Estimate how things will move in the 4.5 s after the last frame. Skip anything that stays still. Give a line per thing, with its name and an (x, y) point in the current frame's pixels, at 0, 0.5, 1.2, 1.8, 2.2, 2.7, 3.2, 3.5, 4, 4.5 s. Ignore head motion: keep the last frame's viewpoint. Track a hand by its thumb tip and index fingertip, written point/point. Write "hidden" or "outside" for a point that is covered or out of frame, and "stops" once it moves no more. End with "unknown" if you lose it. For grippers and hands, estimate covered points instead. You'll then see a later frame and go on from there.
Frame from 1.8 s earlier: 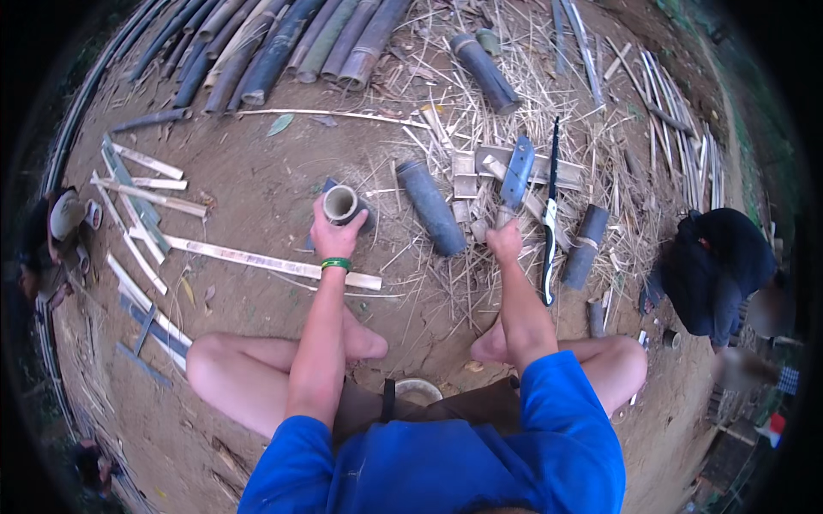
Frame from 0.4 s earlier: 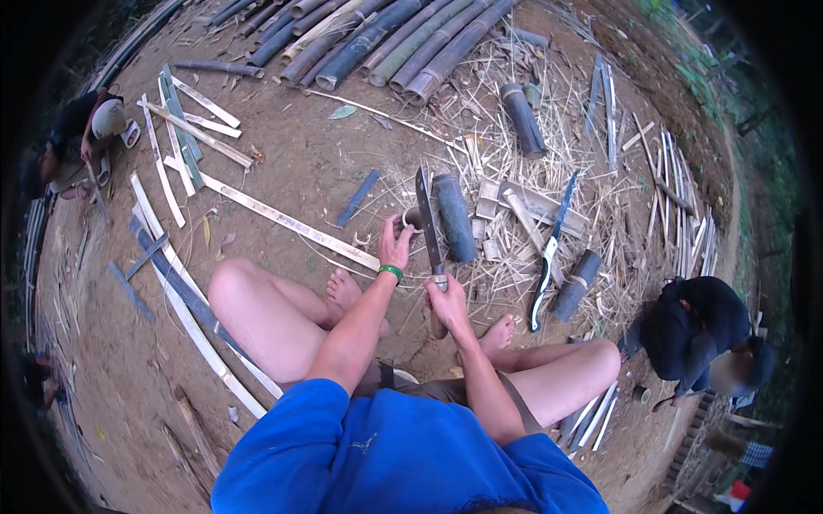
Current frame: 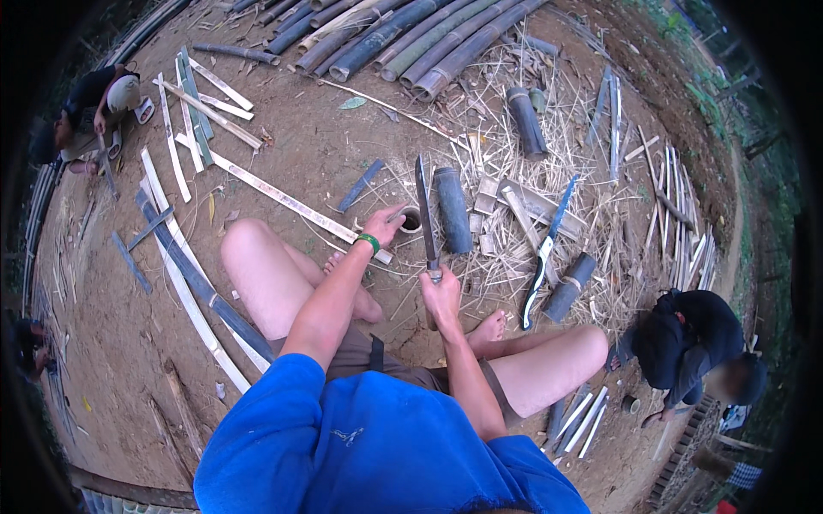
machete with wooden handle: (428, 236) (427, 243) (419, 241) (414, 245) (417, 256) (424, 254) (415, 220) (419, 247) (421, 242) (425, 240)
left hand: (405, 217)/(404, 202) (410, 216)/(408, 204) (405, 212)/(403, 202) (484, 85)/(486, 30) (510, 135)/(519, 76) (508, 209)/(528, 172) (487, 250)/(504, 226) (477, 228)/(489, 202) (475, 166)/(488, 137) (472, 111)/(472, 74)
right hand: (424, 274)/(432, 269) (420, 277)/(429, 274) (412, 272)/(420, 272) (407, 276)/(416, 275) (408, 278)/(419, 279) (416, 277)/(424, 278) (414, 272)/(422, 271) (414, 272)/(422, 276) stops

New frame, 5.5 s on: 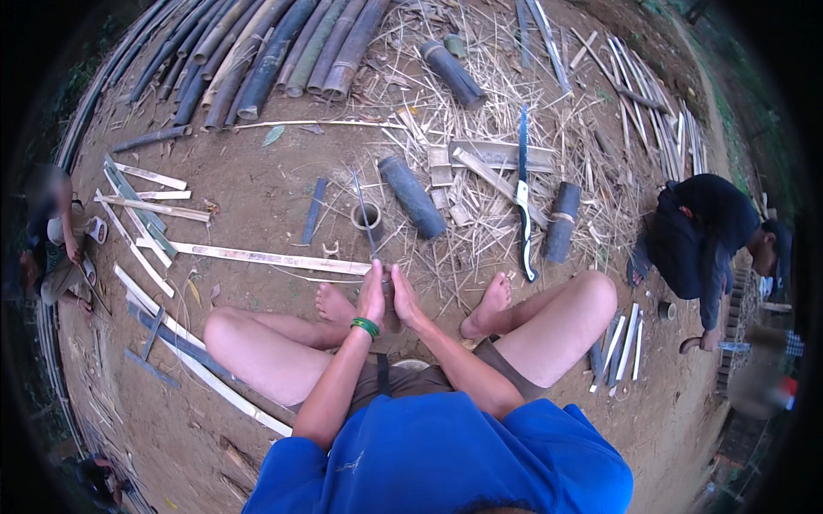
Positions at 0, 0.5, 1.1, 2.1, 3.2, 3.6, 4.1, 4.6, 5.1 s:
machete with wooden handle: (373, 244) (372, 249) (364, 246) (371, 262) (455, 167) (396, 198) (383, 231) stops
thick dark bamboo log: (411, 198) (396, 191) (353, 178) (474, 193) (501, 217) stops
short bamboo section: (366, 218) (366, 218) (366, 218) (366, 218) (425, 211) (366, 215) (359, 220) (359, 221) (352, 220)
left hand: (364, 263)/(371, 271) (388, 281)/(380, 290) (379, 274)/(372, 275) (391, 281)/(386, 293) (413, 220)/(413, 213) (368, 220)/(360, 211) (366, 222)/(358, 215) (365, 222)/(355, 211) (360, 211)/(356, 210)
right hand: (383, 268)/(377, 273) (401, 225)/(425, 199) (385, 225)/(396, 176) (453, 226)/(485, 208) (452, 198)/(452, 205) (402, 238)/(408, 237) (390, 267)/(401, 258) stops

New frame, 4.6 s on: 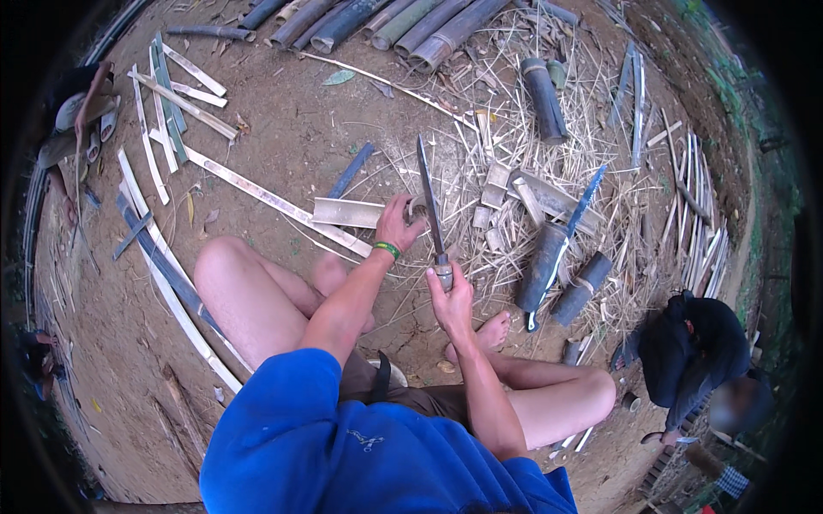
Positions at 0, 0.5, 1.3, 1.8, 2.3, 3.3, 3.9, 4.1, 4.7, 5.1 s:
left hand: (417, 213)/(411, 196) (419, 200)/(414, 196) (410, 196)/(414, 193) (415, 204)/(415, 196) (417, 194)/(420, 192) (417, 199)/(418, 196) (414, 196)/(417, 194) (409, 192)/(417, 193) (547, 127)/(569, 50) (547, 171)/(577, 125)
right hand: (430, 272)/(442, 262) (431, 271)/(442, 264) (426, 275)/(434, 272) (429, 277)/(437, 272) (423, 278)/(437, 267) (422, 279)/(433, 272) (419, 276)/(432, 269) (421, 273)/(431, 268) (416, 279)/(427, 277) (420, 277)/(430, 277)

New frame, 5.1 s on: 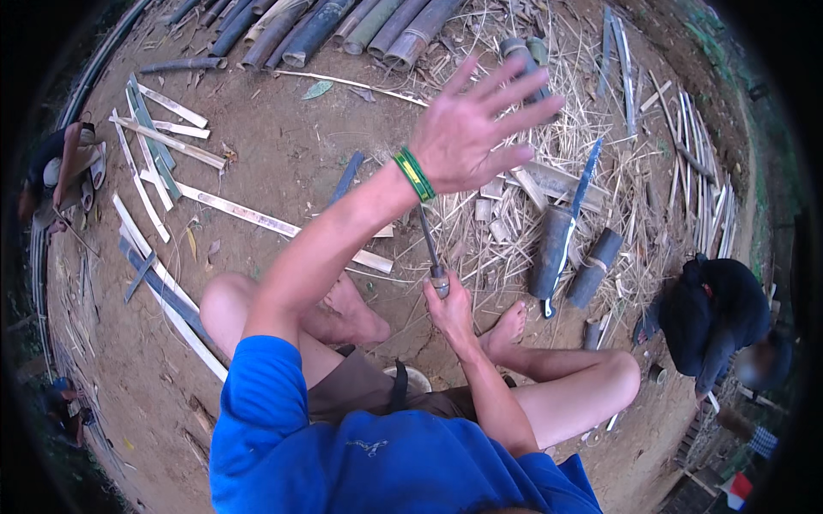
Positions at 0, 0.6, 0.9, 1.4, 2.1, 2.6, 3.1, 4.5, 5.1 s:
machete with wooden handle: (430, 242) (474, 236) (450, 235) (441, 239) (435, 234) (437, 239) (433, 232) (429, 246) (430, 246)
short bamboo section: hidden hidden hidden hidden hidden hidden (413, 211) (461, 218) (461, 218)
left hand: (537, 159)/(563, 104) (602, 195)/(644, 136) (539, 186)/(570, 148) (579, 189)/(622, 140) (529, 145)/(551, 112) (513, 167)/(539, 129) (415, 205)/(407, 200) (404, 206)/(403, 205) (405, 209)/(404, 207)
right hand: (426, 281)/(436, 279) (460, 269)/(467, 270) (442, 267)/(449, 264) (432, 272)/(440, 273) (428, 274)/(437, 268) (427, 276)/(438, 273) (426, 273)/(438, 271) (426, 287)/(438, 280) (428, 288)/(441, 281)

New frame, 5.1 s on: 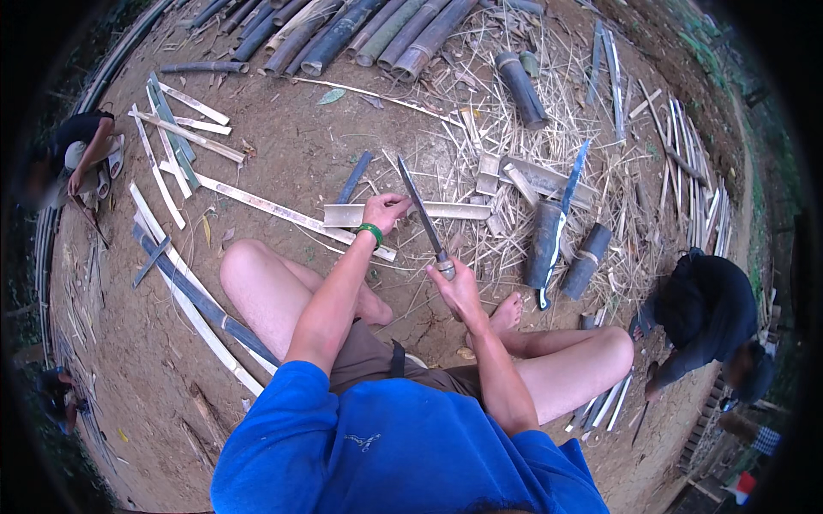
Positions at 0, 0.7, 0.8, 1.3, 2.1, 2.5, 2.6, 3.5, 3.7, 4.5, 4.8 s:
machete with wooden handle: (431, 231) (422, 231) (437, 236) (434, 239) (433, 229) (480, 202) (531, 175) (583, 176) (584, 176) (511, 172) (440, 221)
short bamboo section: (458, 211) (458, 211) (458, 211) (458, 211) (458, 211) (458, 211) (458, 211) (458, 211) (458, 211) (422, 191) (417, 202)
short dark-backed bamboo strip: hidden hidden hidden hidden hidden hidden hidden hidden (370, 152) (352, 149) (352, 149)
left hand: (409, 202)/(407, 201) (395, 179)/(391, 181) (434, 127)/(420, 85) (505, 149)/(518, 91) (400, 207)/(395, 204) (421, 191)/(410, 186) (445, 185)/(433, 177) (411, 179)/(408, 167) (422, 184)/(414, 164) (420, 196)/(412, 193) (417, 208)/(411, 203)
right hand: (429, 267)/(440, 264) (429, 269)/(441, 266) (437, 274)/(448, 273) (440, 275)/(449, 272) (435, 254)/(436, 267) (470, 239)/(477, 246) (525, 223)/(530, 232) (569, 218)/(568, 230) (569, 216)/(568, 229) (501, 222)/(506, 229) (437, 260)/(448, 264)

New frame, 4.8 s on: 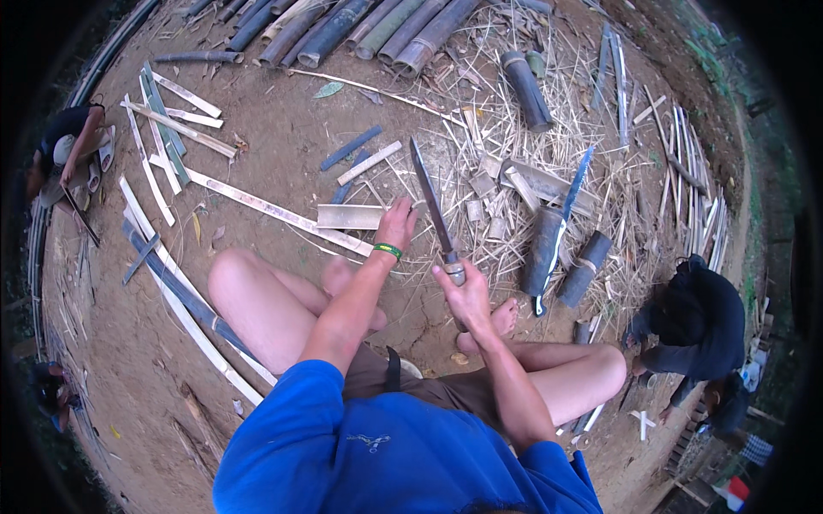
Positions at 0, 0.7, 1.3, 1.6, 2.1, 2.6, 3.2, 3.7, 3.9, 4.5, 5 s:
machete with wooden handle: (440, 229) (432, 243) (431, 241) (427, 239) (429, 242) (434, 248) (423, 246) (428, 230) (431, 234) (569, 184) (567, 190)
short bamboo section: (415, 206) (413, 223) (410, 219) (409, 217) (410, 218) hidden hidden (415, 212) (410, 215) (444, 190) (355, 156)
left hand: (415, 211)/(409, 205) (414, 221)/(410, 217) (414, 213)/(411, 215) (410, 214)/(408, 216) (403, 201)/(399, 203) (465, 196)/(476, 161) (465, 213)/(477, 184) (413, 212)/(408, 204) (407, 211)/(402, 207) (441, 191)/(434, 182) (332, 173)/(317, 177)
right hand: (435, 270)/(446, 273) (427, 278)/(438, 284) (426, 279)/(438, 274) (425, 280)/(438, 273) (428, 280)/(439, 279) (438, 280)/(447, 278) (429, 284)/(437, 281) (431, 271)/(439, 269) (431, 270)/(436, 274) (551, 239)/(554, 248) (549, 226)/(547, 235)

